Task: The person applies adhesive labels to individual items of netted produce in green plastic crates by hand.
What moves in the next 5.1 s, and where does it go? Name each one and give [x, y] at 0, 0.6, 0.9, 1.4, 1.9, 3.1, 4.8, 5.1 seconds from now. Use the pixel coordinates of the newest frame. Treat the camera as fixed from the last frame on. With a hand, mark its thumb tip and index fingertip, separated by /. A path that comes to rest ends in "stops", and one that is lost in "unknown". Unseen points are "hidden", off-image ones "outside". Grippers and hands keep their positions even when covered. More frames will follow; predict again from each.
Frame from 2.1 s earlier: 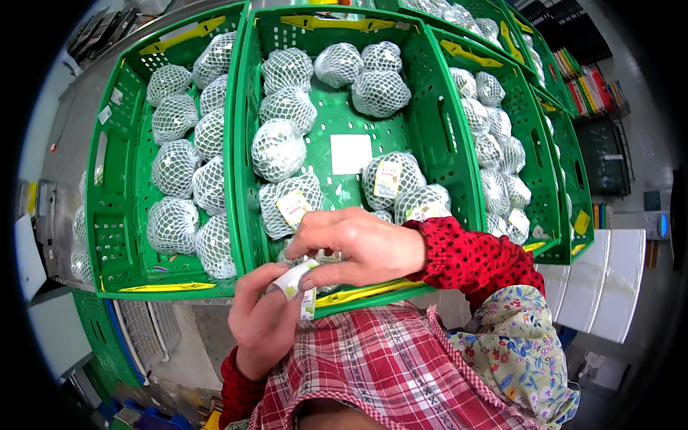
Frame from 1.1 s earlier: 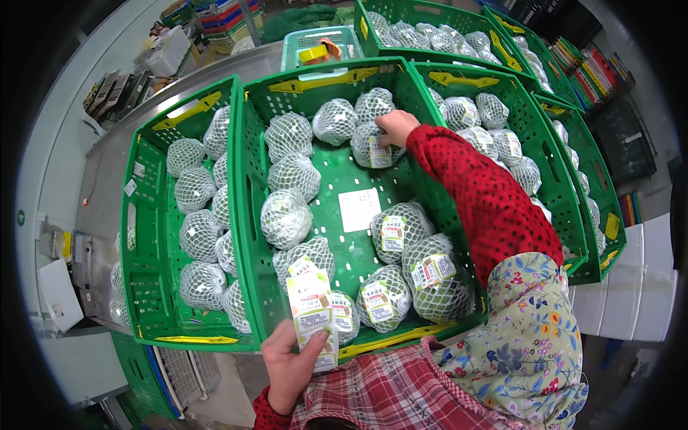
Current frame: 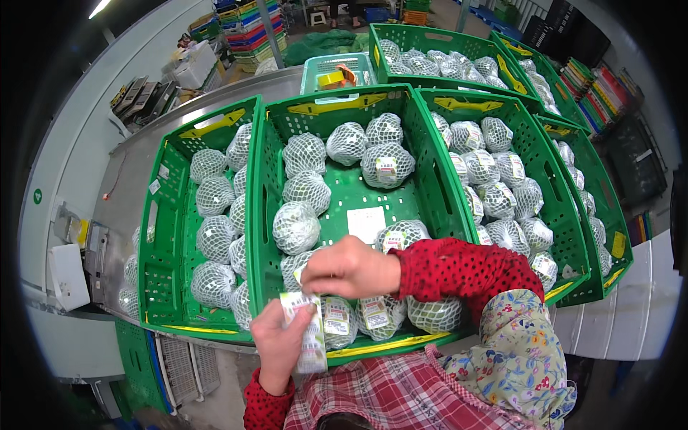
strip of adhesive labels: [305, 331] [306, 323] [306, 322] [305, 321] [304, 298] [297, 291] [246, 312] [255, 317]
netted cabbage: [296, 227] [296, 227] [296, 227] [296, 227] [296, 227] [296, 227] [300, 227] [323, 230]
printed adhesive label: hidden hidden hidden [302, 291] [381, 119] [371, 131] stops
printed adhesive label: hidden hidden hidden hidden hidden [300, 265] [334, 144] [334, 144]
left hand: [312, 309]/[304, 307] [308, 304]/[301, 302] [306, 303]/[299, 300] [309, 299]/[296, 304] [313, 304]/[305, 304] [305, 301]/[295, 290] [259, 323]/[249, 313] [267, 329]/[259, 319]
right hand: [313, 286]/[310, 276] [312, 293]/[307, 287] [317, 298]/[305, 287] [321, 291]/[315, 286] [377, 108]/[379, 102] [306, 262]/[292, 253] [292, 221]/[308, 198] [324, 212]/[336, 212]

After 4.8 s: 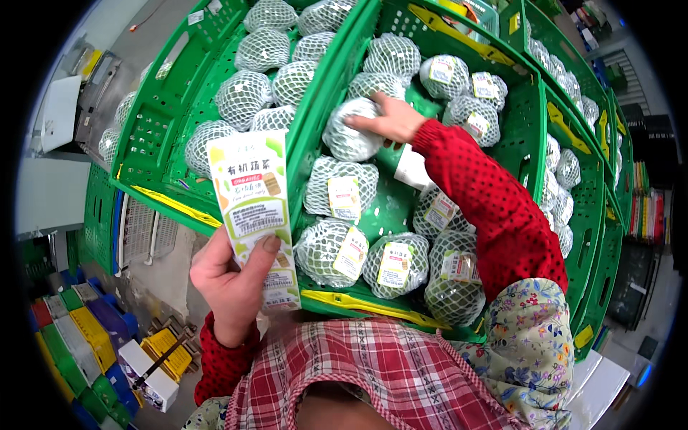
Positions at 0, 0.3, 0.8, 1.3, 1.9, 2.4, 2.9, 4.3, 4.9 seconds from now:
strip of adhesive labels: [256, 215] [263, 224] [296, 214] [316, 245] [300, 243] [298, 244] [308, 218] [310, 209] [287, 206]
netted cabbage: [353, 130] [371, 145] stops
printed adhesive label: hidden hidden hidden hidden hidden [301, 198] [369, 78] [370, 94] [370, 94]
printed adhesive label: hidden hidden hidden hidden hidden hidden hidden [401, 39] [376, 50]
left hand: [268, 237]/[259, 219] [272, 245]/[266, 228] [300, 234]/[299, 225] [326, 232]/[315, 225] [306, 215]/[308, 205] [307, 211]/[294, 215] [311, 226]/[302, 227] [316, 224]/[304, 225] [288, 221]/[280, 217]
right hand: [349, 119]/[373, 103] [385, 129]/[390, 133] [372, 152]/[391, 113] [348, 215]/[341, 196] [324, 206]/[310, 189] [320, 204]/[320, 194] [383, 59]/[390, 59] [409, 32]/[417, 26] [318, 114]/[306, 103]

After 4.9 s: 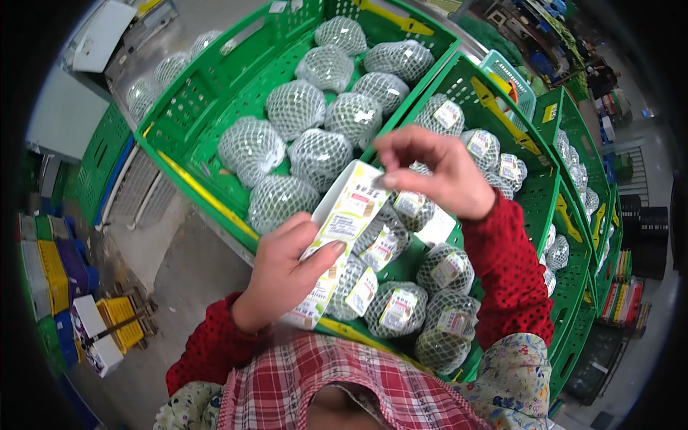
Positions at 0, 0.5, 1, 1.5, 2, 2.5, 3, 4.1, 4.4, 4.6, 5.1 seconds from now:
strip of adhesive labels: [340, 234] [249, 259] [167, 238] [169, 206] [187, 196] [189, 187] [188, 193] [188, 185] [186, 220] [201, 213] [191, 220]
printed adhesive label: [359, 201] [239, 239] [246, 145] [241, 142] [235, 139] stops
printed adhesive label: hidden hidden hidden hidden hidden hidden [191, 176] [278, 95] stops
left hand: [336, 249]/[329, 243] [262, 267]/[255, 266] [171, 249]/[173, 240] [172, 214]/[173, 206] [187, 196]/[188, 182] [190, 186]/[192, 180] [189, 187]/[191, 180] [181, 203]/[182, 195] [192, 222]/[193, 209] [204, 229]/[203, 216] [204, 229]/[200, 222]
right hand: [399, 163]/[388, 147] [269, 200]/[269, 193] [258, 138]/[272, 118] [181, 164]/[190, 157] [197, 187]/[192, 170] [197, 177]/[187, 162] [198, 173]/[188, 162] [210, 140]/[219, 122] [196, 196]/[197, 175] [202, 202]/[199, 175] [194, 205]/[199, 193]

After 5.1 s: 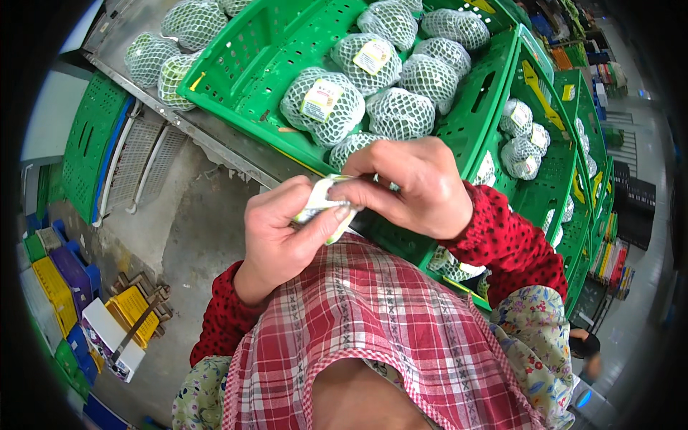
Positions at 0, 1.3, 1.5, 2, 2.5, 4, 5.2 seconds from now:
strip of adhesive labels: [326, 207] [324, 217] [326, 200] [301, 189] [324, 189] [358, 163] [342, 156]
printed adhesive label: [331, 191] [378, 166] stops
printed adhesive label: hidden [326, 203] [358, 134] hidden hidden [412, 112] [412, 112]
left hand: [333, 213]/[325, 205] [324, 213]/[314, 207] [326, 223]/[314, 220] [305, 213]/[300, 202] [315, 196]/[311, 185] [347, 195]/[336, 197] [342, 150]/[338, 139]
right hand: [346, 190]/[356, 174] [339, 207]/[333, 192] [393, 121]/[396, 114] [399, 127]/[401, 94] [344, 184]/[336, 161] [425, 74]/[437, 64] [407, 51]/[409, 37]

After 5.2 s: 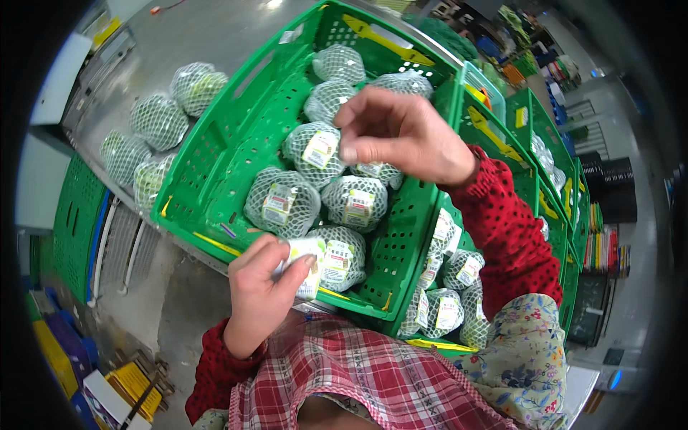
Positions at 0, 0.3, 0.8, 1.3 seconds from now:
strip of adhesive labels: [302, 266] [292, 252] [285, 254] [298, 237]
printed adhesive label: hidden [291, 227] [359, 142] [397, 99]
left hand: [301, 261]/[296, 251] [290, 237]/[283, 231] [290, 226]/[281, 227] [297, 237]/[286, 239]
right hand: [339, 173]/[342, 152] [310, 230]/[302, 220] [335, 177]/[326, 164] [395, 89]/[400, 87]

